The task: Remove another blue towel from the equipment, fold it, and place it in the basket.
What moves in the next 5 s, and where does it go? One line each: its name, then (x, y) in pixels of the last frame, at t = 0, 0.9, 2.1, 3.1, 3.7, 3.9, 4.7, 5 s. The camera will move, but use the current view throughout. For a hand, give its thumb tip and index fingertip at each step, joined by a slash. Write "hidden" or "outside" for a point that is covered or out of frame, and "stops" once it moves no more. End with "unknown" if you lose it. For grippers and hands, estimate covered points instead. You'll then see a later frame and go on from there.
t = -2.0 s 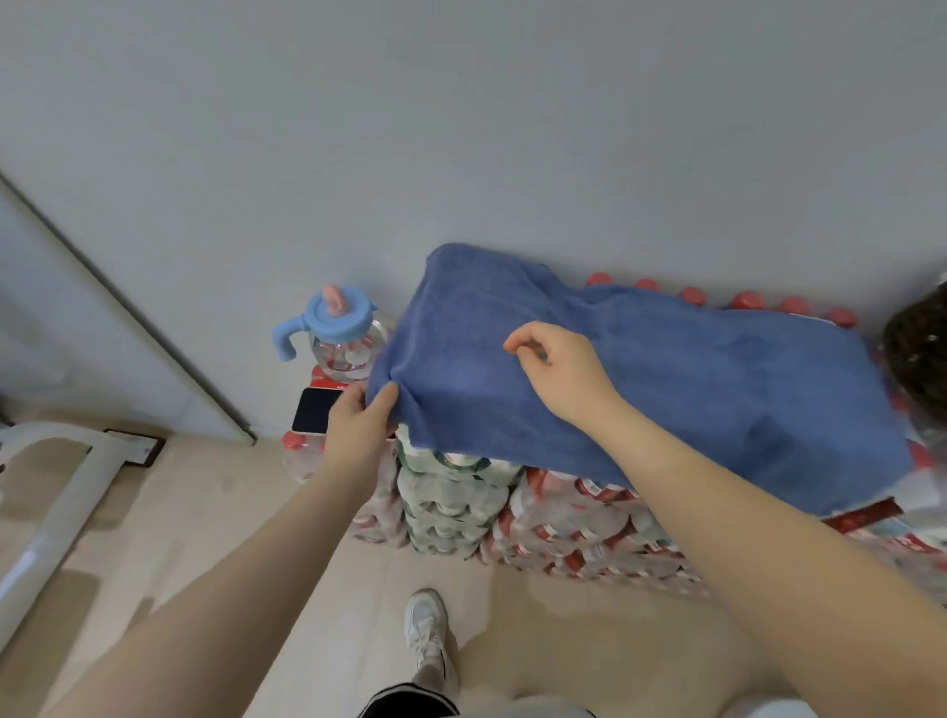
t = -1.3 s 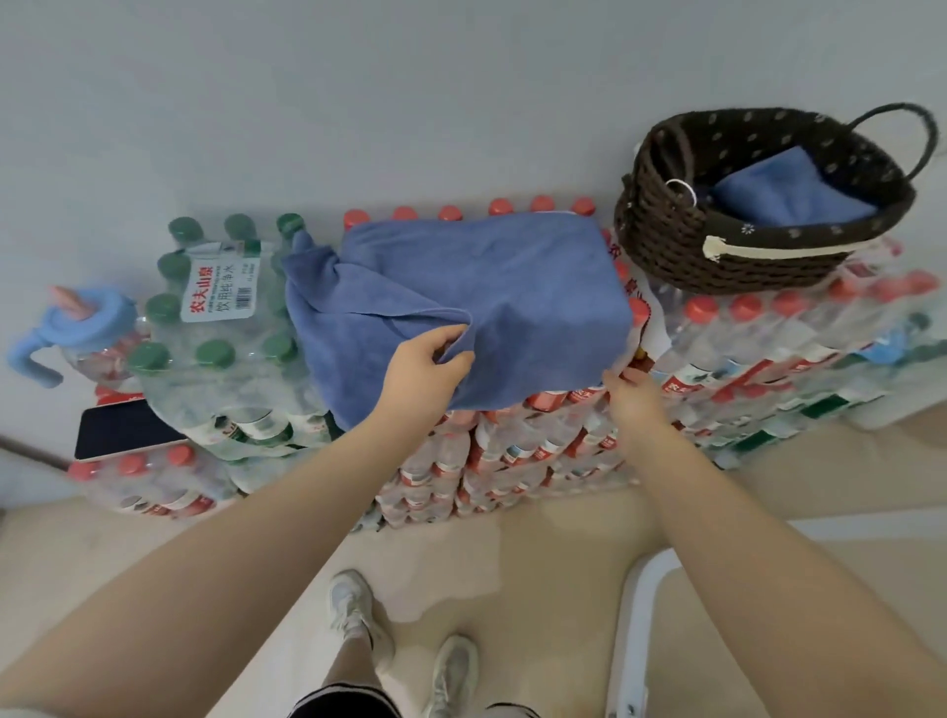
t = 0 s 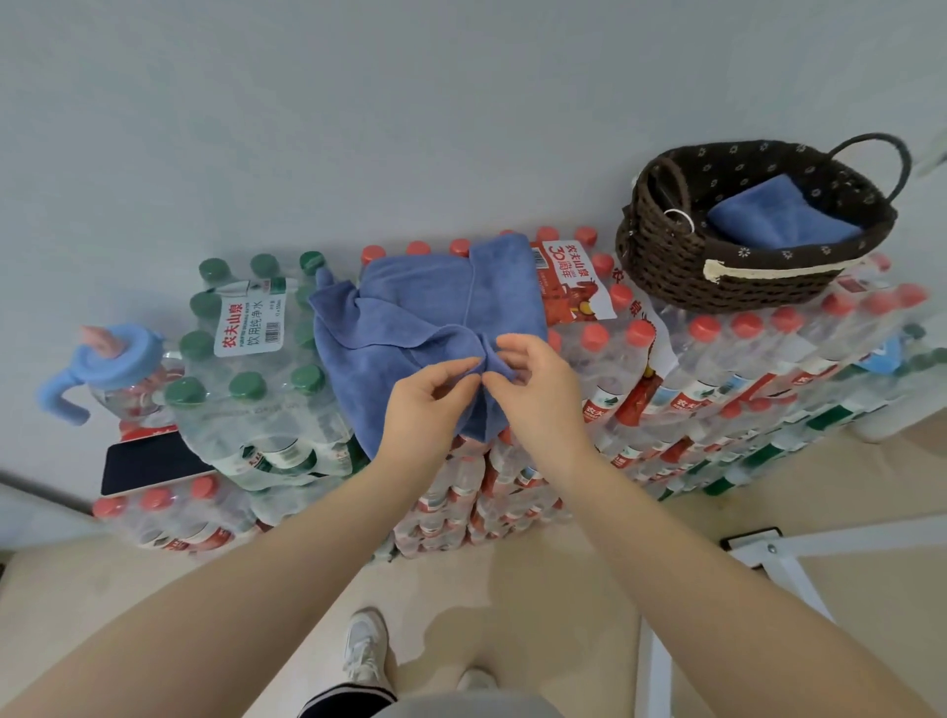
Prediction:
blue towel: (429, 329) (425, 334) (408, 600) (473, 317) (475, 320) (475, 320) (477, 336) (477, 340)
left hand: (476, 376)/(488, 363) (475, 363)/(489, 378) (167, 513)/(186, 541) (333, 220)/(344, 213) (368, 274)/(349, 276) (363, 316)/(354, 328) (346, 399)/(345, 387) (342, 392)/(356, 395)
right hand: (487, 369)/(492, 337) (482, 396)/(485, 375) (624, 497)/(600, 495) (561, 205)/(551, 204) (560, 240)/(548, 237) (589, 285)/(576, 283) (619, 381)/(621, 379) (638, 380)/(638, 362)

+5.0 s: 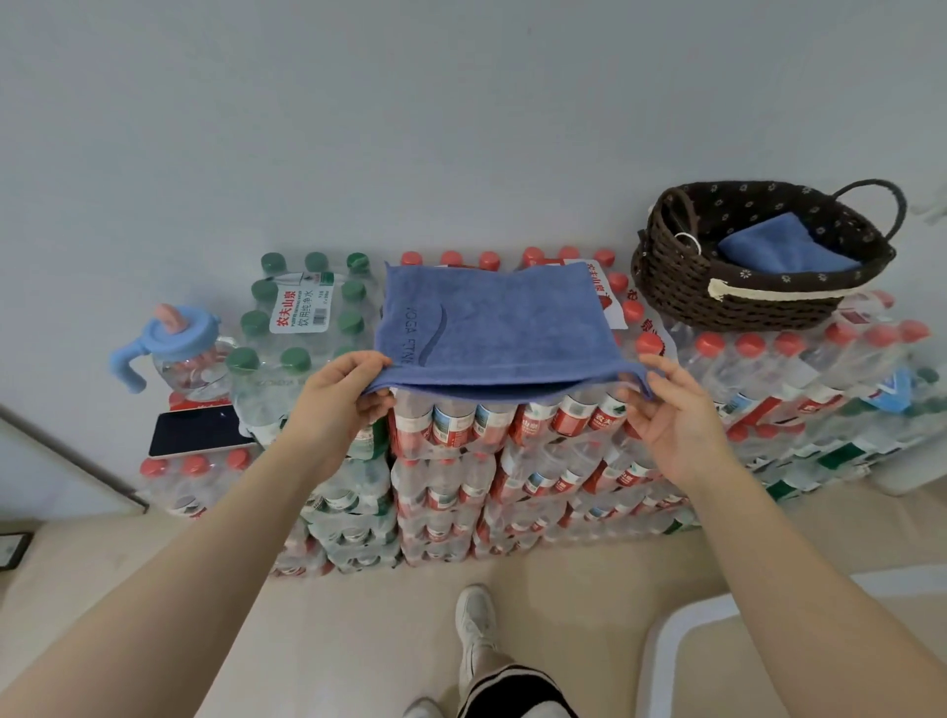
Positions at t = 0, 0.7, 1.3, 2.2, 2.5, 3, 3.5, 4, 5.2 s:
blue towel: (500, 329) (497, 306) (495, 305) (492, 299) (501, 301) (483, 284) (443, 292) (448, 288) (495, 277)
left hand: (382, 361)/(394, 363) (404, 247)/(409, 258) (399, 245)/(404, 268) (468, 276)/(455, 257) (517, 287)/(509, 261) (532, 288)/(524, 261) (412, 291)/(386, 285) (414, 282)/(407, 286) (519, 289)/(487, 243)
right hand: (641, 374)/(641, 356) (596, 271)/(590, 268) (588, 255)/(593, 264) (565, 280)/(587, 264) (571, 283)/(584, 297) (541, 248)/(551, 244) (437, 279)/(455, 259) (473, 271)/(487, 251) (499, 289)/(524, 252)

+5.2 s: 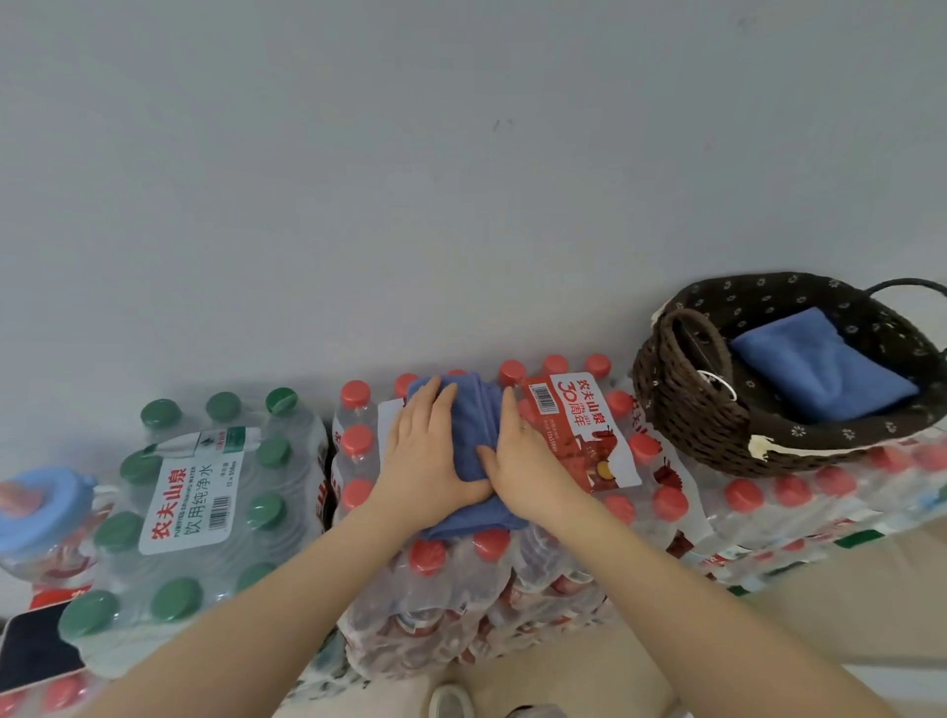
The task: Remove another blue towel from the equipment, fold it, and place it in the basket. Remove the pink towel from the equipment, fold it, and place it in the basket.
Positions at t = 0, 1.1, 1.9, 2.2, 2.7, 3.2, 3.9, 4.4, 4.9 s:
blue towel: (466, 449) (638, 417) (923, 304) (823, 359) (832, 361) (834, 353) (884, 393) hidden hidden
left hand: (501, 462)/(453, 379) (576, 396)/(589, 362) (848, 261)/(844, 266) (746, 344)/(740, 320) (765, 356)/(765, 347) (741, 371)/(733, 360) (423, 483)/(423, 442) unknown

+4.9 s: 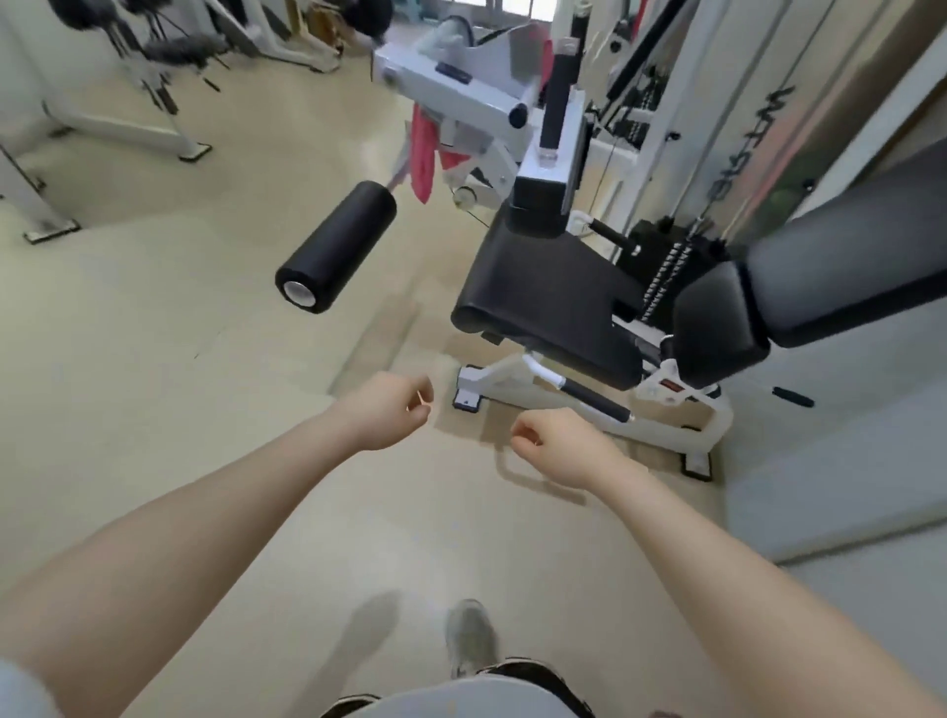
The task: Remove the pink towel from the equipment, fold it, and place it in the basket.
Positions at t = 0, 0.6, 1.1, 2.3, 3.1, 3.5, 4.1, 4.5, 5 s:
pink towel: (425, 151) (425, 151) (425, 151) (441, 141) (451, 125) (365, 98) (185, 182) (203, 289) (175, 399)
left hand: (425, 399)/(429, 395) (238, 239)/(248, 235) (204, 123)/(217, 127) (401, 75)/(424, 71) (422, 68)/(448, 59) outside (170, 53)/(164, 61) (117, 173)/(124, 187) (63, 292)/(45, 291)
right hand: (516, 433)/(514, 446) (324, 245)/(332, 259) (270, 142)/(268, 154) (426, 69)/(439, 74) (419, 40)/(418, 34) outside (140, 41)/(164, 59) (85, 151)/(90, 150) (16, 263)/(69, 293)

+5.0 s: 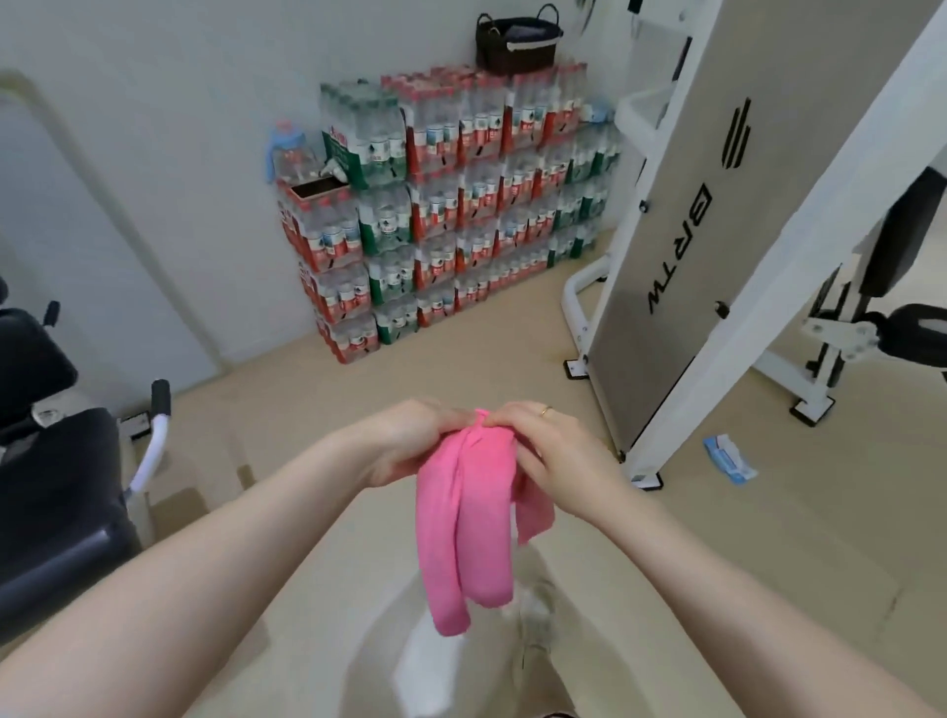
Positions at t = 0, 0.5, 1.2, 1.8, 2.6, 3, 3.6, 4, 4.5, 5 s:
pink towel: (473, 511) (564, 245) (515, 135) (470, 64) (402, 50) (402, 86) (415, 86) (421, 75) (411, 62) (401, 51)
left hand: (482, 418)/(498, 434) (543, 198)/(541, 211) (500, 104)/(507, 110) (472, 51)/(474, 48) (343, 22)/(334, 17) (431, 75)/(428, 85) (431, 77)/(420, 67) (359, 74)/(353, 74) (331, 63)/(336, 61) (359, 73)/(358, 69)
right hand: (508, 438)/(479, 421) (554, 212)/(565, 220) (528, 146)/(524, 149) (471, 69)/(467, 66) (427, 54)/(427, 58) (433, 74)/(435, 71) (456, 37)/(454, 37) (387, 66)/(380, 67) (351, 75)/(344, 76) (345, 35)/(342, 32)

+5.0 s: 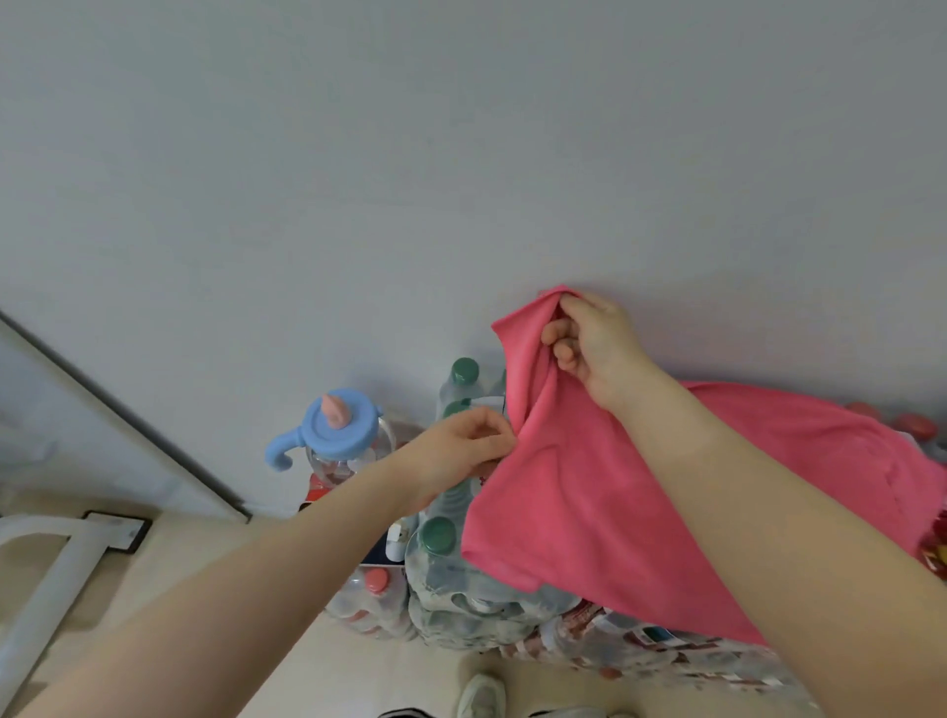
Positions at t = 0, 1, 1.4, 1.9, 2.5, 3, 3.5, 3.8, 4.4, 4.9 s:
pink towel: (681, 496) (651, 503) (651, 503) (646, 500) (701, 535) (717, 544) (629, 527) (574, 500) (569, 530) (568, 525)
left hand: (518, 440)/(516, 439) (512, 442)/(515, 424) (834, 614)/(831, 590) (860, 617)/(890, 591) outside outside (515, 575)/(510, 519) (427, 575)/(419, 592) (444, 591)/(446, 572) (440, 543)/(455, 552)
right hand: (561, 298)/(549, 301) (601, 385)/(583, 375) outside (943, 609)/(927, 627) (937, 580)/outside outside (684, 486)/(700, 458) (467, 517)/(453, 500) (456, 533)/(444, 514) (452, 546)/(446, 532)

